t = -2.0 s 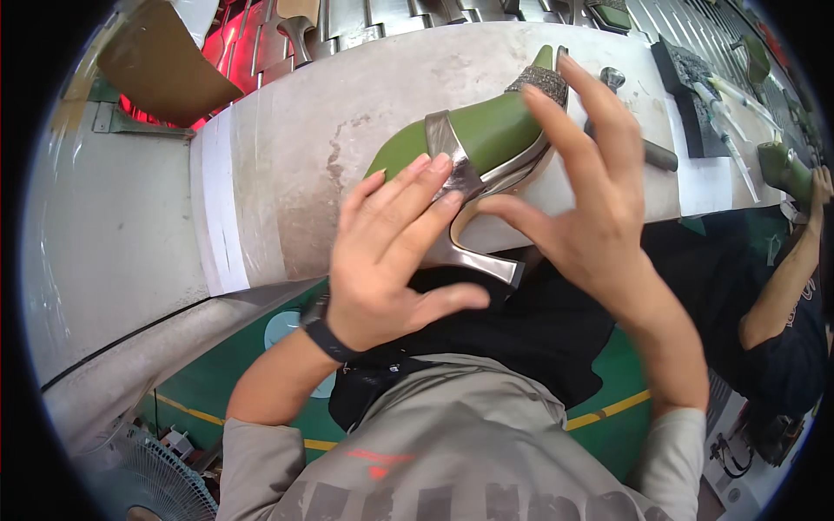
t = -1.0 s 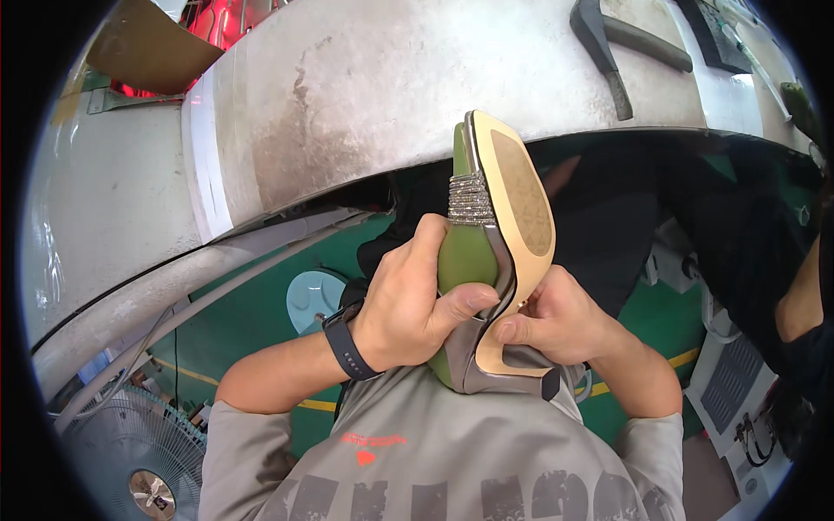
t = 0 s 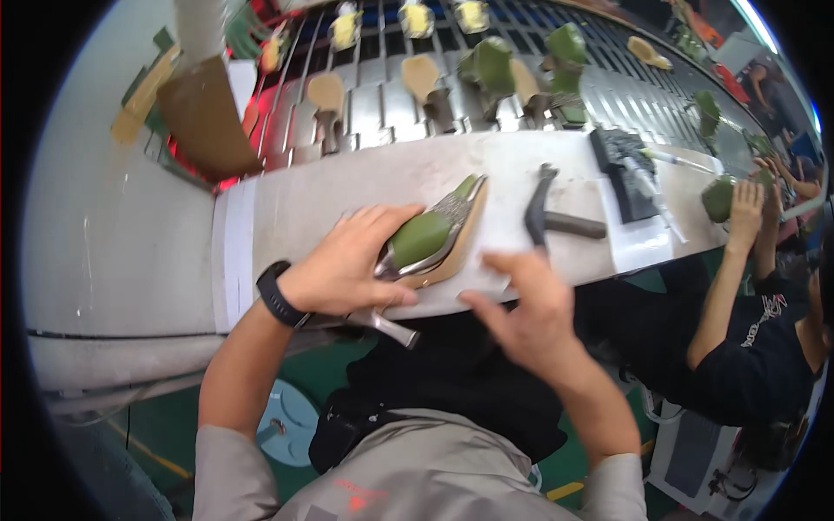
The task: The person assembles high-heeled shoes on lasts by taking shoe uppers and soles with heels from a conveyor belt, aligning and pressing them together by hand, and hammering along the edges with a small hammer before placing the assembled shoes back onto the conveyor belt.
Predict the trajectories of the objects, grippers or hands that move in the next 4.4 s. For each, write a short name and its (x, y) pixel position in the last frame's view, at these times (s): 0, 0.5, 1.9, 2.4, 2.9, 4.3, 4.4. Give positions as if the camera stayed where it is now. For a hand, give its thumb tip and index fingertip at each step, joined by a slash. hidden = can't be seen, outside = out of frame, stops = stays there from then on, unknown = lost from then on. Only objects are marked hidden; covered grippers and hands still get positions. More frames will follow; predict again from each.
green-lasted silver high-heeled shoe with sole: (414, 250) (409, 254) (399, 245) (403, 251) (395, 259) (370, 271) (369, 270)
small cobbler's hammer: (547, 219) (547, 219) (521, 171) (519, 165) (455, 293) (382, 347) (375, 345)
left hand: (414, 299)/(417, 204) (414, 282)/(416, 210) (439, 269)/(430, 169) (437, 280)/(428, 191) (431, 273)/(424, 187) (385, 218)/(384, 228) (384, 216)/(383, 226)
right hand: (467, 297)/(484, 254) (434, 272)/(429, 199) (498, 166)/(499, 161) (491, 164)/(488, 161) (417, 292)/(428, 247) (362, 322)/(370, 285) (356, 316)/(361, 280)

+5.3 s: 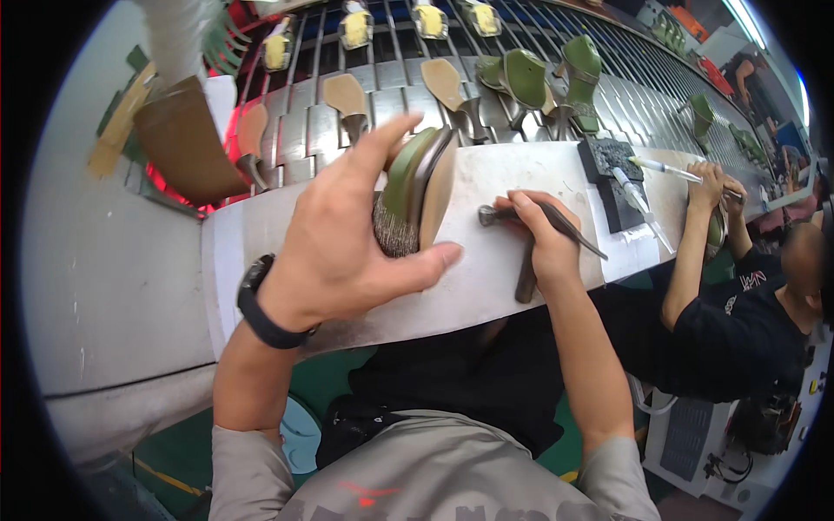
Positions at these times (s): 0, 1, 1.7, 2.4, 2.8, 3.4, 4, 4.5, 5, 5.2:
green-lasted silver high-heeled shoe with sole: (412, 202) (351, 301) (347, 281) (348, 279) (353, 274) (354, 284) (340, 275) (332, 278) (343, 279) (354, 280)
small cobbler's hammer: (541, 224) (521, 363) (486, 304) (514, 386) (477, 275) (450, 231) (435, 216) (398, 197) (406, 205) (461, 253)
left hand: (435, 239)/(417, 136) (433, 362)/(378, 295) (391, 321)/(379, 300) (420, 338)/(374, 299) (423, 339)/(381, 302) (404, 338)/(390, 318) (369, 340)/(317, 211) (368, 338)/(319, 211) (373, 334)/(308, 214) (378, 343)/(381, 244)
right hand: (515, 195)/(507, 196) (482, 365)/(469, 339) (425, 309)/(439, 291) (458, 397)/(463, 352) (417, 275)/(419, 258) (389, 232)/(399, 242) (407, 166)/(398, 192) (355, 148)/(366, 175) (369, 163)/(372, 192) (451, 208)/(440, 227)

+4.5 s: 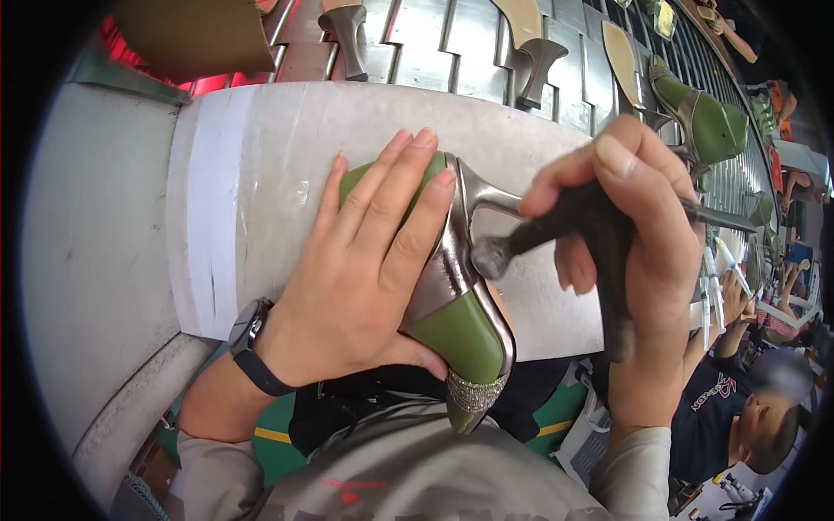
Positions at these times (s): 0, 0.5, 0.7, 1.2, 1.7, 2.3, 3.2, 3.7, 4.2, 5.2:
green-lasted silver high-heeled shoe with sole: (437, 280) (450, 284) (455, 279) (443, 276) (448, 277) (459, 293) (455, 276) (444, 293) (463, 308) (458, 310)
small cobbler's hammer: (593, 215) (601, 240) (614, 322) (640, 324) (707, 420) (620, 367) (587, 289) stops
glue syringe with green tip: (717, 291) (717, 291) (717, 291) (717, 291) (717, 291) (717, 291) (717, 291) (717, 291) (703, 309) (558, 442)
left hand: (452, 365)/(457, 164) (446, 346)/(444, 166) (447, 356)/(530, 259) (451, 352)/(494, 276) (456, 345)/(501, 272) (452, 360)/(508, 301) (487, 352)/(499, 298) (452, 366)/(499, 308) (467, 369)/(513, 291) (477, 378)/(508, 298)
right hand: (614, 129)/(588, 170) (636, 183)/(592, 209) (668, 300)/(632, 298) (716, 317)/(664, 293) (742, 426)/(720, 407) (613, 354)/(614, 336) (532, 350)/(538, 349) (661, 311)/(656, 298) (692, 330)/(704, 274) outside/(567, 441)

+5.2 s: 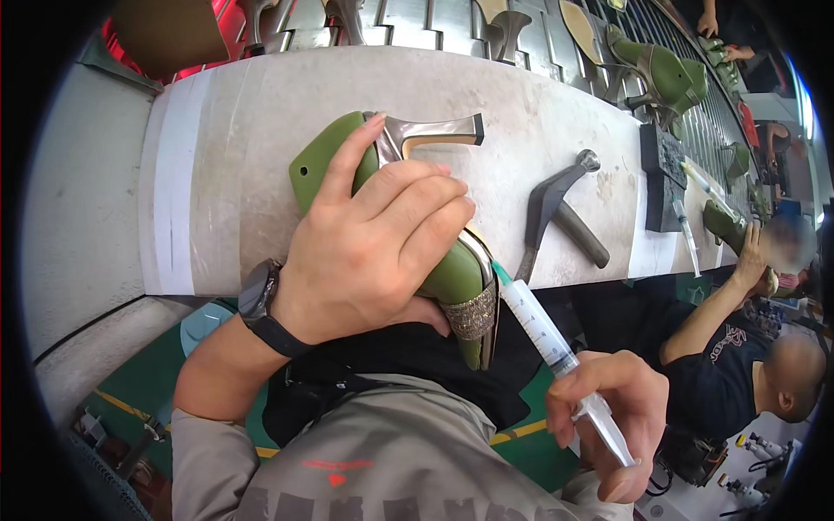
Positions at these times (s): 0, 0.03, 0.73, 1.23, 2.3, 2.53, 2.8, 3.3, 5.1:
green-lasted silver high-heeled shoe with sole: (417, 228) (418, 229) (418, 231) (417, 233) (143, 160) (146, 137) (151, 134) (115, 153) (102, 164)
glue syringe with green tip: (554, 352) (554, 352) (548, 386) (701, 218) (688, 193) stops
left hand: (452, 313)/(463, 201) (451, 313)/(463, 200) (447, 313)/(463, 202) (419, 301)/(447, 197) (116, 157)/(169, 132) (90, 157)/(151, 131) (130, 177)/(126, 141) (103, 190)/(108, 161) (429, 183)/(423, 155)
right hand: (627, 504)/(567, 365) (620, 511)/(566, 369) outside/(554, 410) (727, 228)/(698, 194) outside outside outside outside outside

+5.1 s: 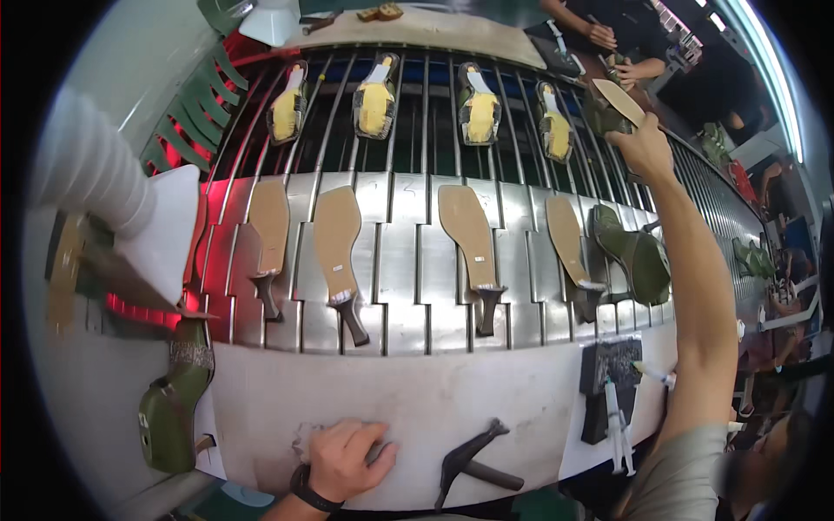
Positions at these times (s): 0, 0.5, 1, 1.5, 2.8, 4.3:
silver shoe upper on green last: (607, 120) (332, 435) (329, 453) (329, 453) (329, 453) (303, 440)
tan sole with heel: (625, 107) (394, 422) (419, 446) (414, 442) (411, 406) (432, 418)
left hand: (390, 441)/(383, 429) (401, 509)/(396, 497) (388, 442)/(383, 435) (409, 449)/(400, 445) (332, 463)/(346, 461) (338, 497)/(285, 481)
right hand: (613, 134)/(646, 120) (358, 441)/(386, 403) (416, 463)/(451, 411) (423, 470)/(436, 421) (411, 414)/(399, 405) (417, 447)/(421, 465)

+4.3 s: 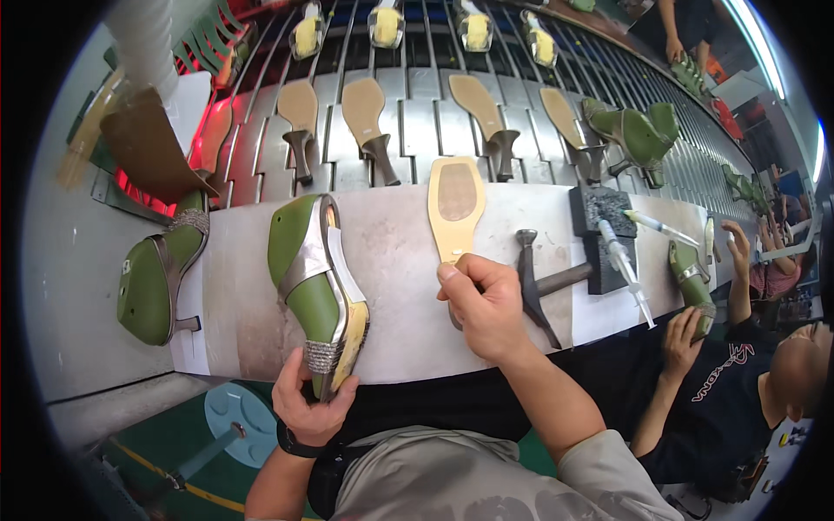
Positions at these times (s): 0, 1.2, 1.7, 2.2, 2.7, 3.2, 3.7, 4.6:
silver shoe upper on green last: (319, 289) (313, 309) (355, 364) (339, 440) (335, 444) (358, 425) (378, 427) (310, 438)
tan sole with heel: (456, 228) (433, 383) (427, 439) (390, 475) (392, 477) (416, 458) (431, 440) (377, 465)
left hand: (354, 372)/(295, 342) (222, 255)/(283, 188) (321, 358)/(364, 260) outside/(403, 365) outside/(407, 394) (401, 487)/(425, 347) (315, 386)/(449, 296) (289, 467)/(336, 383)
right hand: (443, 263)/(447, 295) (437, 386)/(428, 380) (421, 459)/(386, 432) (409, 475)/(376, 465) (404, 474)/(383, 477) (438, 462)/(395, 437) (452, 419)/(413, 381) (412, 464)/(401, 436)

